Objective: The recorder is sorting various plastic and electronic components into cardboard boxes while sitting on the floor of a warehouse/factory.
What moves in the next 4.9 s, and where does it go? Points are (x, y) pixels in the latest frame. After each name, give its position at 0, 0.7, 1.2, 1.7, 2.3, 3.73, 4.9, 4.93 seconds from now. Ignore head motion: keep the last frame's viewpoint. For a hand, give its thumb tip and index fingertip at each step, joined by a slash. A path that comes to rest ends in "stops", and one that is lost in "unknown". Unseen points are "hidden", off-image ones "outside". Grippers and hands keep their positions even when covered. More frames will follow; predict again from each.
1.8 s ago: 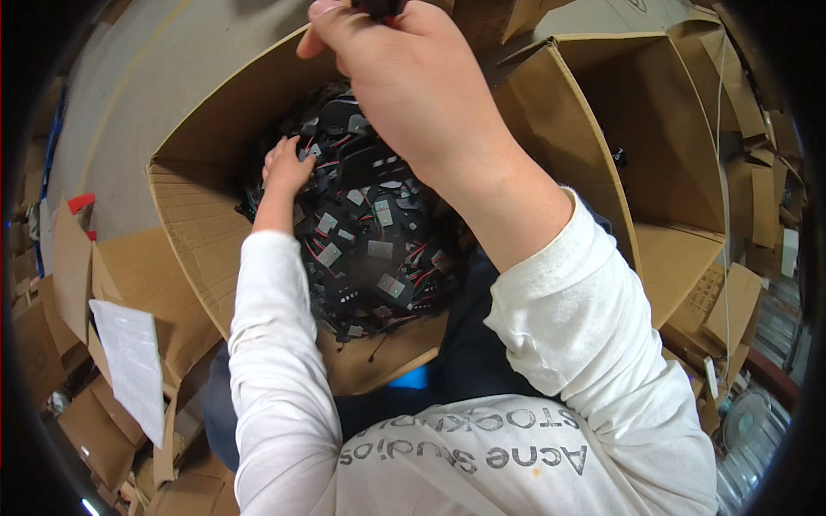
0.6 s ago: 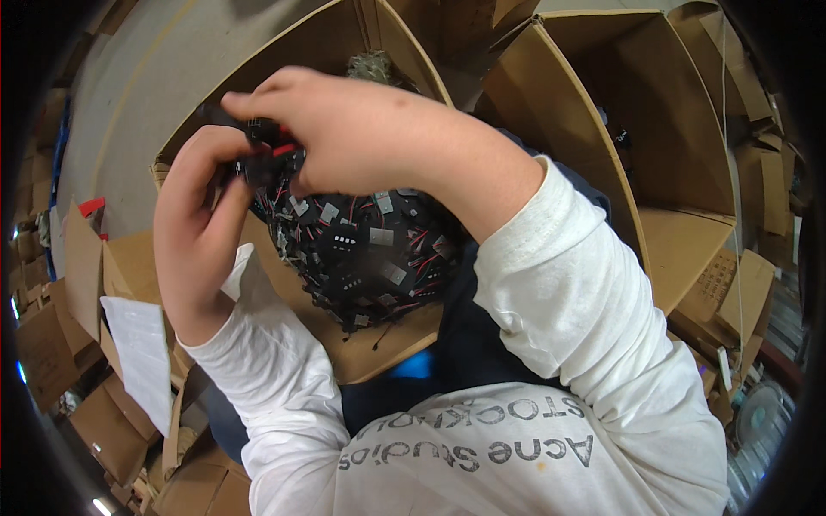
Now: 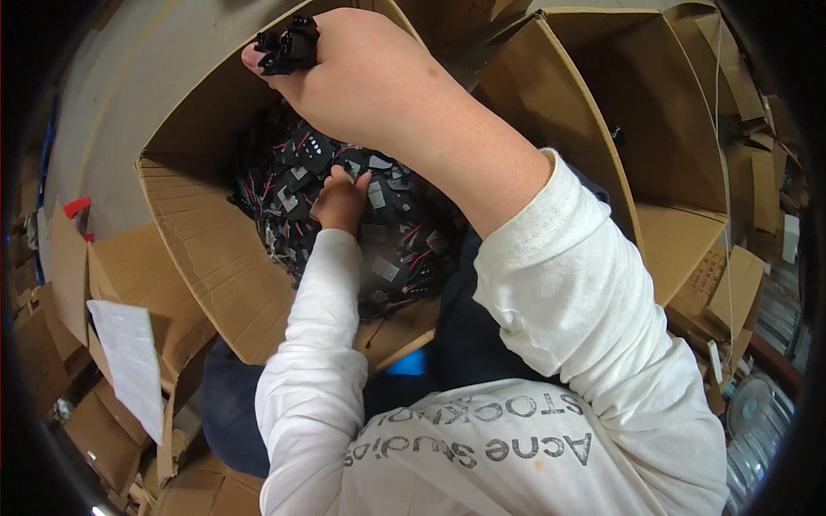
bundle of black wired panels: (294, 58) (256, 112) (285, 24) (378, 122) (330, 133) (360, 137) (355, 162) (355, 164)
black wired panel: hidden hidden hidden (281, 154) (266, 224) hidden hidden hidden
left hand: (363, 179)/(338, 175) (252, 125)/(244, 106) (323, 127)/(303, 113) (272, 158)/(269, 149) (217, 183)/(237, 173) (408, 200)/(402, 191) (405, 208)/(408, 203) (405, 207)/(408, 201)
right hand: (275, 84)/(288, 78) (259, 131)/(219, 81) (309, 54)/(318, 55) (325, 23)/(323, 33) (224, 44)/(225, 89) outside/(309, 3) (252, 40)/(284, 50) (252, 40)/(285, 50)

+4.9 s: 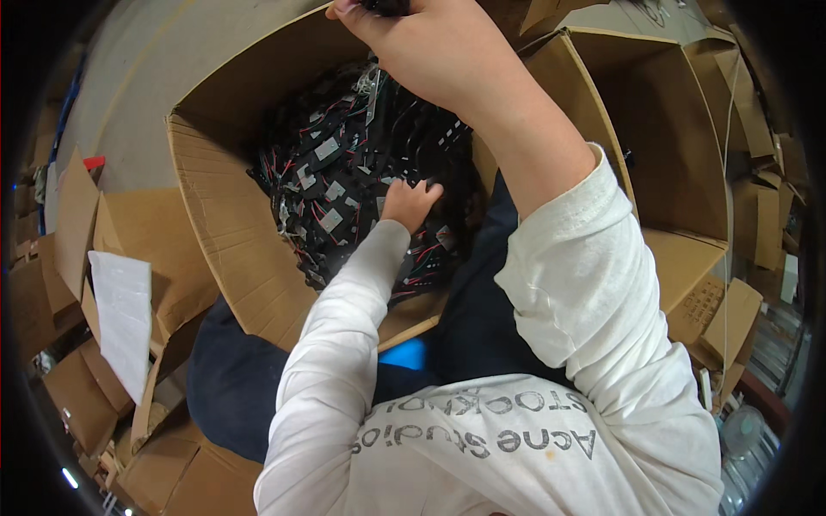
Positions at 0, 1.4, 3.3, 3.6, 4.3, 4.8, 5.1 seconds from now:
bundle of black wired panels: (410, 116) (361, 70) (377, 150) (445, 87) (446, 105) (335, 91) (348, 56)
left hand: (426, 198)/(430, 193) (326, 79)/(326, 45) (231, 95)/(270, 36) (422, 172)/(419, 173) (408, 166)/(400, 169) (310, 90)/(297, 76) (307, 84)/(308, 73)
right hand: outside/(370, 15) (352, 85)/(352, 72) (299, 71)/(296, 81) outside outside/(394, 3) (370, 83)/(329, 46) (356, 56)/(350, 46)

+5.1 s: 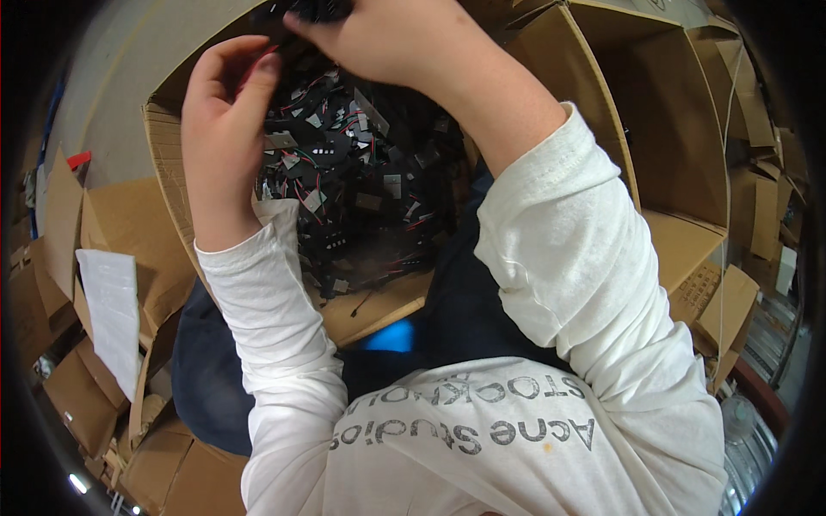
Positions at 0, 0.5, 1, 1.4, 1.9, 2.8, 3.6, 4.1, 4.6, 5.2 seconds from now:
bundle of black wired panels: (316, 19) (371, 83) (358, 105) (399, 104) (361, 104) (280, 104) (385, 108) (416, 110) (411, 102) (374, 107)
black wired panel: hidden hidden hidden hidden hidden hidden hidden hidden (280, 100) (299, 120)
left hand: (272, 53)/(275, 42) (305, 59)/(305, 38) (280, 48)/(291, 34) (322, 140)/(310, 130) (287, 195)/(284, 197) (251, 95)/(244, 63) (337, 200)/(333, 194) (387, 167)/(382, 162) (266, 81)/(281, 91) (264, 61)/(292, 55)
right hand: (323, 17)/(317, 8) outside/(266, 9) (270, 17)/(276, 19) outside outside (288, 107)/(227, 72) outside outside outside outside

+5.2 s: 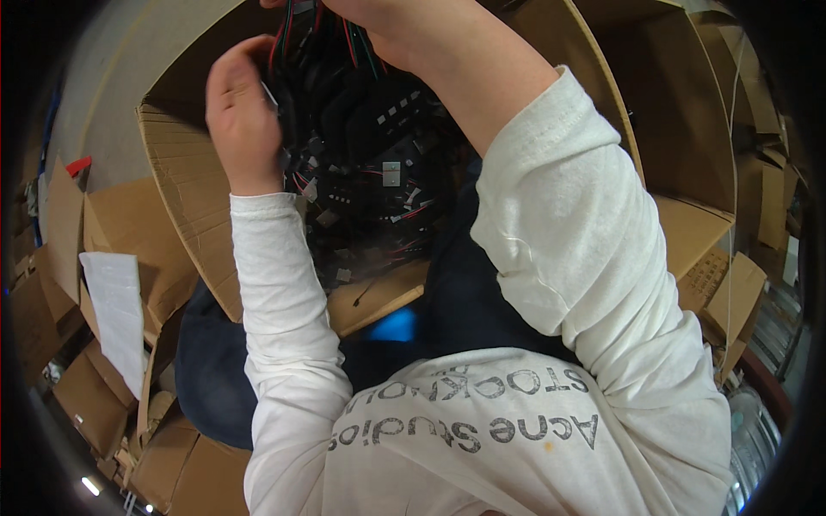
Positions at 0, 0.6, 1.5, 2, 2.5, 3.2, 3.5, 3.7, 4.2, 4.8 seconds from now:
bundle of black wired panels: (355, 90) (402, 84) (394, 107) (409, 103) (289, 161) (274, 148) (229, 158) (312, 97) (281, 112) (241, 172)
black wired panel: hidden hidden hidden hidden hidden hidden hidden (306, 176) (190, 125) (242, 282)
left hand: (244, 54)/(273, 47) (361, 231)/(353, 224) (398, 225)/(383, 219) (384, 259)/(378, 253) (228, 224)/(228, 209) (260, 160)/(256, 152) (280, 187)/(274, 178) (317, 175)/(313, 172) (152, 135)/(161, 126) (197, 259)/(212, 246)
right hand: outside outside outside outside (266, 164)/(264, 155) (234, 100)/(220, 100) (187, 101)/(153, 97) (278, 54)/(238, 39) (234, 26)/(227, 30) (175, 126)/(169, 121)

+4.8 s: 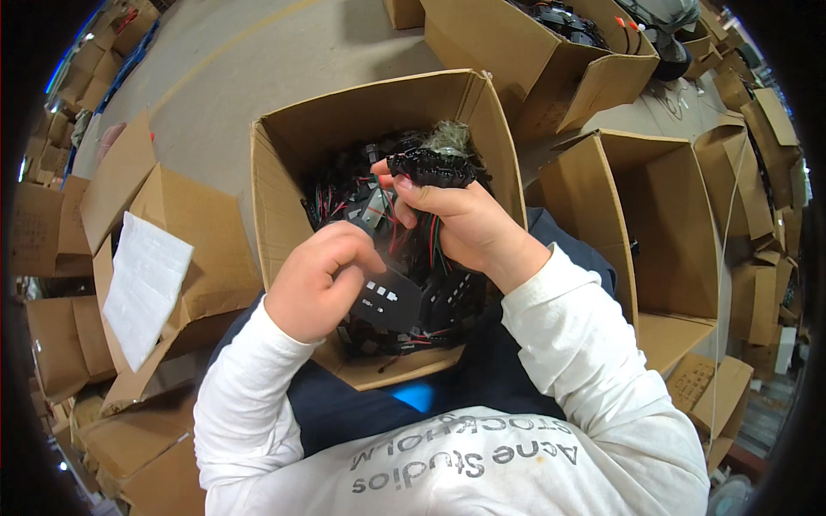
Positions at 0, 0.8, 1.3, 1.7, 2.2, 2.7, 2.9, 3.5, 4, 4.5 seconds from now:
bundle of black wired panels: (426, 232) (366, 267) (355, 271) (359, 265) (360, 281) (367, 271) (365, 272) (361, 276) (365, 278) (368, 282)
left hand: (352, 272)/(371, 268) (414, 239)/(394, 191) (366, 253)/(372, 225) (371, 256)/(379, 233) (372, 272)/(382, 248) (370, 269)/(380, 251) (367, 270)/(381, 249) (374, 273)/(381, 241) (381, 271)/(386, 243) (387, 285)/(397, 251)
right hand: (400, 185)/(375, 174) (358, 328)/(328, 330) (381, 333)/(347, 295) (378, 306)/(381, 271) (377, 319)/(364, 286) (374, 299)/(370, 271) (366, 295)/(358, 264) (359, 310)/(348, 287) (369, 297)/(371, 284) (375, 303)/(364, 283)

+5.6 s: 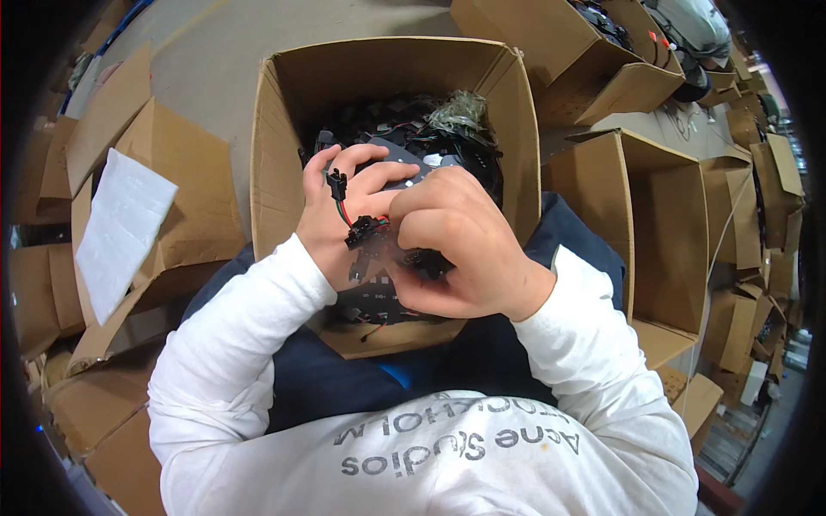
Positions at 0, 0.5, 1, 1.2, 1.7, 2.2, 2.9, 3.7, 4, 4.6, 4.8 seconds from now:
bundle of black wired panels: (390, 239) (392, 237) (390, 238) (393, 234) (408, 294) (576, 112) (556, 107) (425, 219) (486, 117) (530, 120) (469, 157)
clear plastic tie strip: hidden hidden hidden hidden hidden hidden (314, 199) (411, 15) (451, 18) (384, 21) (375, 76)
left hand: (401, 245)/(418, 207) (397, 247)/(418, 205) (391, 238)/(415, 197) (391, 232)/(407, 196) (409, 297)/(448, 242) (275, 120)/(279, 120) (320, 207)/(315, 208) (357, 116)/(380, 91) (347, 95)/(362, 78) (267, 46)/(275, 61) (327, 60)/(341, 73)
right hand: (399, 263)/(408, 247) (402, 266)/(401, 244) (398, 276)/(400, 255) (404, 276)/(391, 206) (393, 292)/(343, 277) (649, 75)/(619, 62) (596, 58)/(570, 60) (370, 122)/(359, 109) (459, 38)/(433, 38) (493, 70)/(487, 77) (432, 156)/(438, 147)

